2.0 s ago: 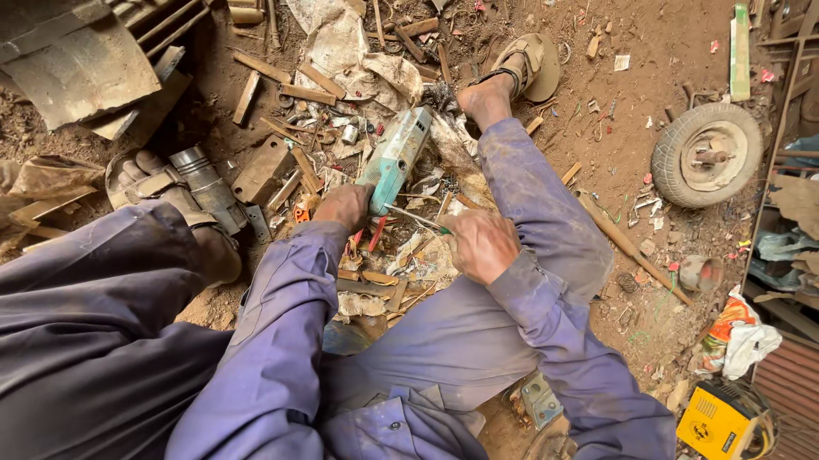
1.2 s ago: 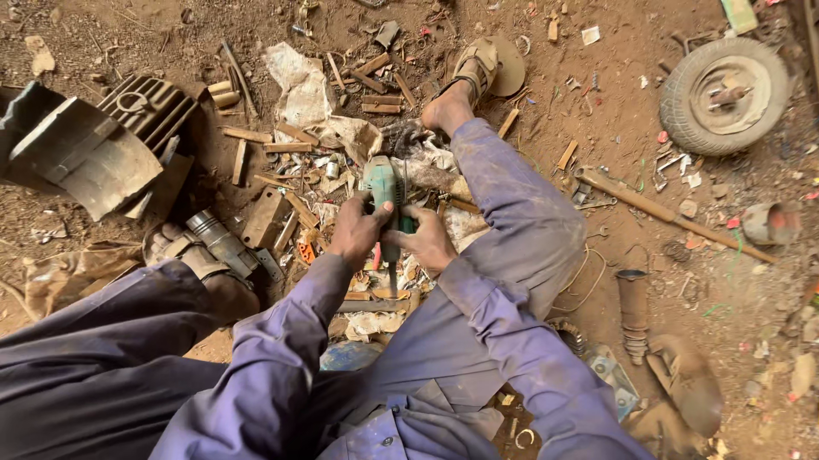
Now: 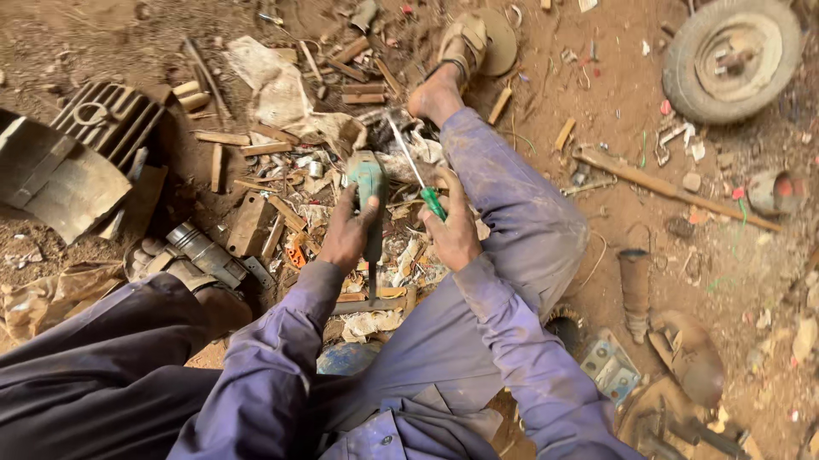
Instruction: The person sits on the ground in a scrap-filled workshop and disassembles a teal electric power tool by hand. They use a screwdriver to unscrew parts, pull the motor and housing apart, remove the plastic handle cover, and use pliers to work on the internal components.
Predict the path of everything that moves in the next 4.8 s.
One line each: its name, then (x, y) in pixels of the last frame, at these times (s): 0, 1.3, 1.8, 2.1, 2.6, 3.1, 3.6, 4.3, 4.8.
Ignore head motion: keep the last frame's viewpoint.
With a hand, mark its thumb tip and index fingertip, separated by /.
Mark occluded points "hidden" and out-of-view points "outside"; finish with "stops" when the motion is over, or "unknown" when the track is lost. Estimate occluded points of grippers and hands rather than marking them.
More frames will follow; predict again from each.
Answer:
power tool grey motor body: (365, 166) (338, 167) (338, 165) (344, 163) (363, 138) (407, 137) (406, 122) (405, 108) (401, 117)
teal plastic handle cover: (365, 198) (315, 197) (311, 191) (327, 176) (348, 157) (395, 146) (395, 131) (373, 131) (372, 133)
teal handle half with wiring and cord stub: (375, 211) (325, 204) (321, 200) hidden hidden hidden hidden hidden hidden
green-handled screwdriver: (426, 192) (428, 269) stops
metal hammer: hidden hidden (370, 281) (395, 280) (420, 230) (483, 180) (435, 158) (458, 148) (433, 138)
left hand: (376, 200)/(361, 184) (314, 224)/(296, 200) (311, 219)/(291, 193) (317, 184)/(309, 186) (351, 174)/(339, 139) (384, 162)/(375, 141) (394, 141)/(375, 124) (351, 148)/(343, 151) (353, 150)/(345, 151)
right hand: (426, 210)/(434, 171) (407, 128)/(410, 117) (368, 276)/(369, 267) (427, 286)/(426, 281) (474, 277)/(478, 276) (459, 226)/(467, 217) (433, 214)/(451, 207) (449, 215)/(468, 204) (448, 202)/(465, 193)

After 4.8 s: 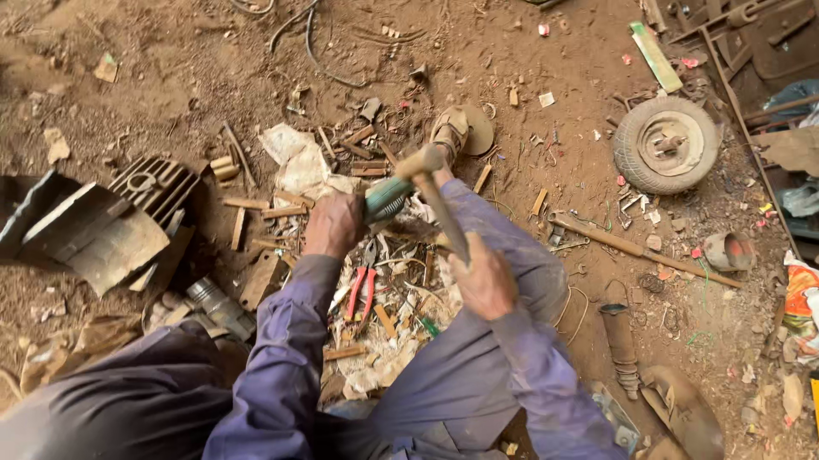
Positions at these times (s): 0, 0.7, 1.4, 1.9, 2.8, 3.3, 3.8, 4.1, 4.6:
power tool grey motor body: (407, 187) (402, 183) hidden hidden (366, 225) (370, 231) (374, 229) (375, 232) (374, 245)
teal plastic handle cover: (383, 199) (379, 200) (377, 203) (369, 207) (337, 250) (353, 266) (355, 267) (357, 271) (364, 282)
teal handle half with wiring and cord stub: hidden hidden hidden hidden (343, 260) (362, 275) (360, 275) (363, 279) (373, 292)
metal hammer: (438, 202) (493, 146) (414, 212) (411, 213) (393, 299) (371, 341) stops
left hand: (366, 213)/(358, 214) (359, 209)/(347, 216) (368, 220)/(358, 209) (351, 226)/(344, 211) (334, 283)/(314, 266) (359, 299)/(341, 293) (365, 279)/(352, 268) (361, 279)/(349, 272) (372, 297)/(355, 293)
right hand: (451, 255)/(464, 247) (479, 225)/(491, 221) (429, 253)/(443, 239) (425, 258)/(437, 253) (372, 306)/(373, 316) (371, 258)/(357, 275) (367, 265)/(358, 271) (367, 271)/(357, 276) (380, 282)/(360, 291)

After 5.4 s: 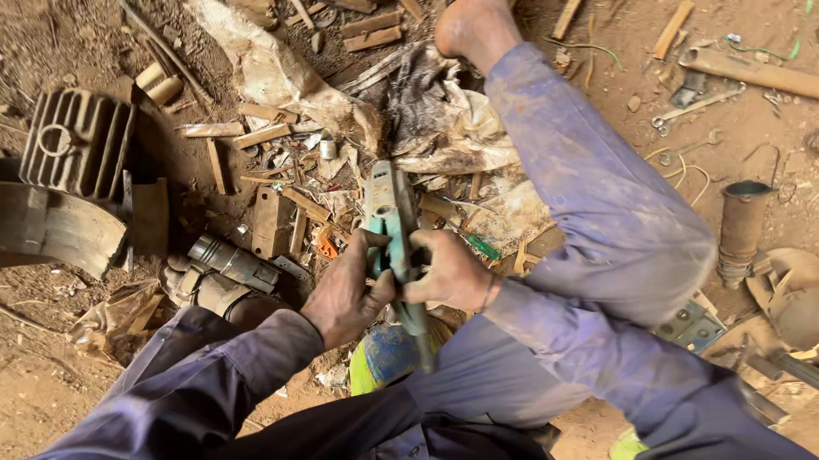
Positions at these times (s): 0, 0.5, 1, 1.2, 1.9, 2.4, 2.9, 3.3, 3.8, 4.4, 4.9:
power tool grey motor body: (386, 192) (383, 185) (384, 175) (369, 158) (411, 138) (410, 144) (428, 155) (421, 156) (421, 153) stops
teal plastic handle cover: (379, 249) (374, 250) (374, 243) (369, 239) (300, 207) (285, 191) (269, 193) stops
teal handle half with wiring and cord stub: (402, 256) (405, 254) (408, 249) (407, 238) (467, 199) (459, 195) (490, 188) (490, 192) stops
left hand: (386, 275)/(381, 248) (391, 280)/(388, 261) (397, 289)/(383, 259) (400, 285)/(388, 249) (291, 229)/(285, 167) (268, 206)/(243, 170) (402, 213)/(398, 193) (494, 206)/(477, 167) (473, 205)/(463, 171) (504, 221)/(495, 179) (505, 225)/(496, 187)
right hand: (399, 294)/(401, 269) (410, 294)/(409, 262) (403, 296)/(395, 236) (408, 287)/(384, 218) (481, 225)/(453, 189) (469, 210)/(443, 188) (522, 130)/(483, 152) (500, 145)/(480, 148) (506, 136)/(483, 148) (507, 137)/(489, 144) (508, 139)/(490, 147)

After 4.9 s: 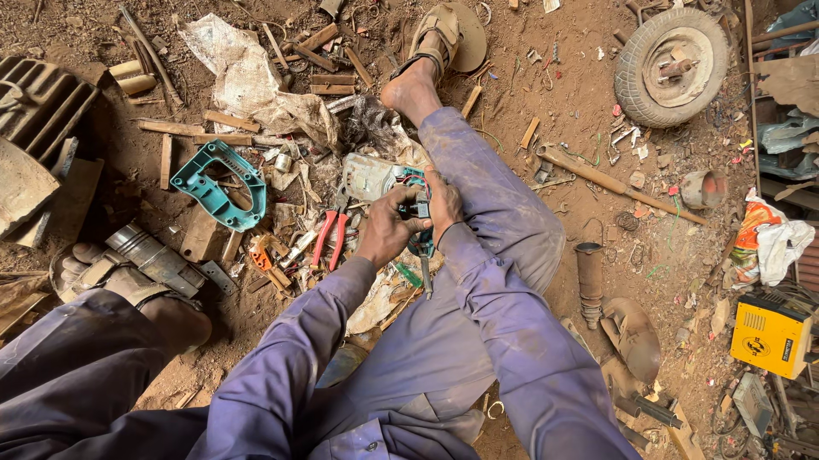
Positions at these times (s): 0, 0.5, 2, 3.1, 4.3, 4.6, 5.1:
left hand: (432, 226)/(425, 196) (433, 225)/(424, 194) (392, 229)/(390, 229) (367, 225)/(377, 189) (386, 220)/(369, 215) (410, 239)/(409, 230) (438, 265)/(424, 273)
right hand: (432, 168)/(418, 178) (433, 167)/(418, 180) (434, 162)/(416, 186) (405, 174)/(403, 196) (418, 168)/(415, 190) (424, 165)/(414, 189) (433, 159)/(420, 188)

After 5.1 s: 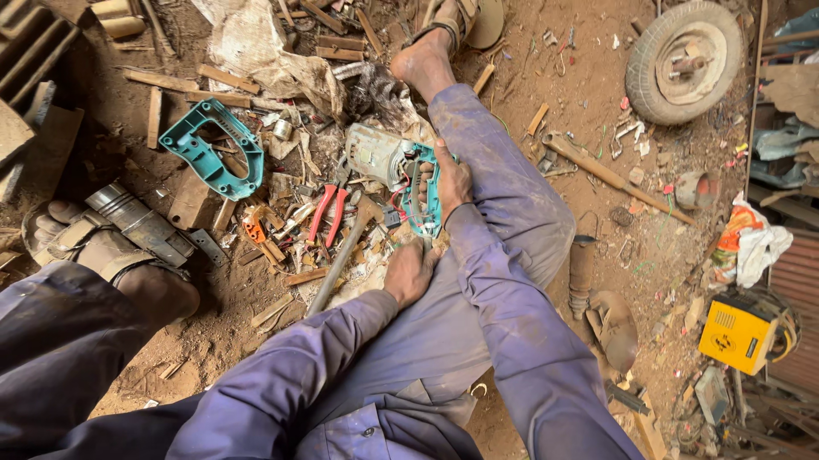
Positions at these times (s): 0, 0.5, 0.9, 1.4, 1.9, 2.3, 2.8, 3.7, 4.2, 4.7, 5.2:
power tool grey motor body: (375, 151) (377, 152) (373, 151) (371, 146) (368, 146) (353, 146) (367, 145) (375, 148) (376, 151) (378, 153) (317, 167)
teal plastic handle cover: (214, 148) (214, 148) (214, 148) (225, 126) (227, 76) stops
teal handle half with wiring and cord stub: (424, 190) (426, 191) (422, 187) (413, 183) (397, 175) (369, 166) (389, 178) (422, 198) (422, 199) (421, 201) (348, 209)
left hand: (439, 250)/(424, 256) (408, 238)/(407, 238) (341, 213)/(329, 207) (246, 176)/(244, 119) (241, 171)/(245, 182) (329, 225)/(328, 232) (340, 235)/(334, 226) (411, 244)/(406, 240) (399, 237)/(394, 235) (399, 237)/(393, 239) (300, 214)/(319, 218)
right hand: (444, 138)/(426, 168) (439, 142)/(428, 169) (424, 137)/(422, 163) (405, 139)/(419, 165) (388, 128)/(411, 140) (363, 120)/(379, 139) (379, 119)/(380, 144) (435, 155)/(427, 178) (432, 156)/(428, 181) (424, 165)/(424, 186) (342, 245)/(339, 224)

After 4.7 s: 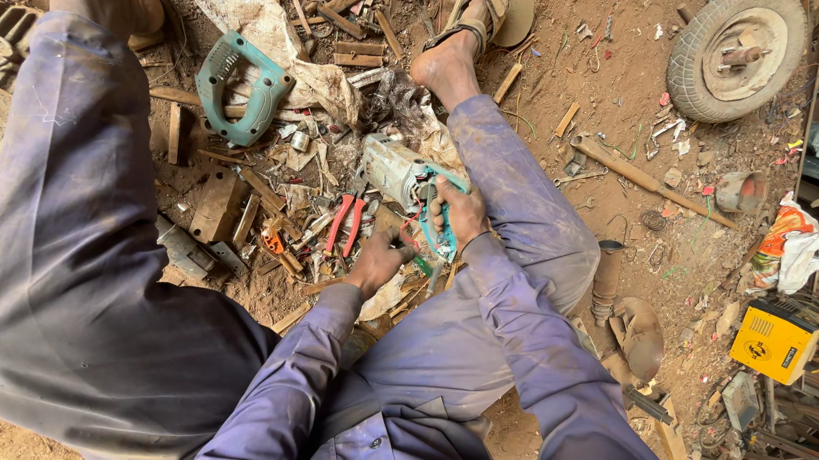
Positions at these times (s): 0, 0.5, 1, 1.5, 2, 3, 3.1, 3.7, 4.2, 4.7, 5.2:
power tool grey motor body: (394, 169) (340, 181) (331, 189) stops
teal handle half with wiring and cord stub: (439, 215) (364, 222) (384, 242) (369, 252) (379, 251) (311, 259) (304, 260) (277, 252) (294, 257) (293, 241) (301, 239)
red-handled pliers: (347, 217) (347, 217) (347, 217) (347, 217) (347, 217) (347, 220) (343, 218) (382, 208) (352, 244) (342, 252) (329, 253)
left hand: (415, 250)/(409, 250) (316, 226)/(335, 228) (361, 268)/(339, 264) (340, 259)/(322, 256) (333, 252)/(325, 251) (283, 258)/(281, 258) (272, 254)/(266, 256) (275, 244)/(246, 248) (268, 220)/(272, 218) (275, 213)/(275, 219) (283, 205)/(279, 205)
right hand: (442, 177)/(442, 199) (357, 259)/(354, 237) (369, 238)/(374, 233) (366, 245)/(365, 237) (369, 241)/(371, 239) (351, 226)/(361, 218) (344, 223)/(354, 216) (370, 213)/(368, 205) (358, 261)/(356, 257) (352, 273)/(352, 267) (337, 276)/(335, 271)

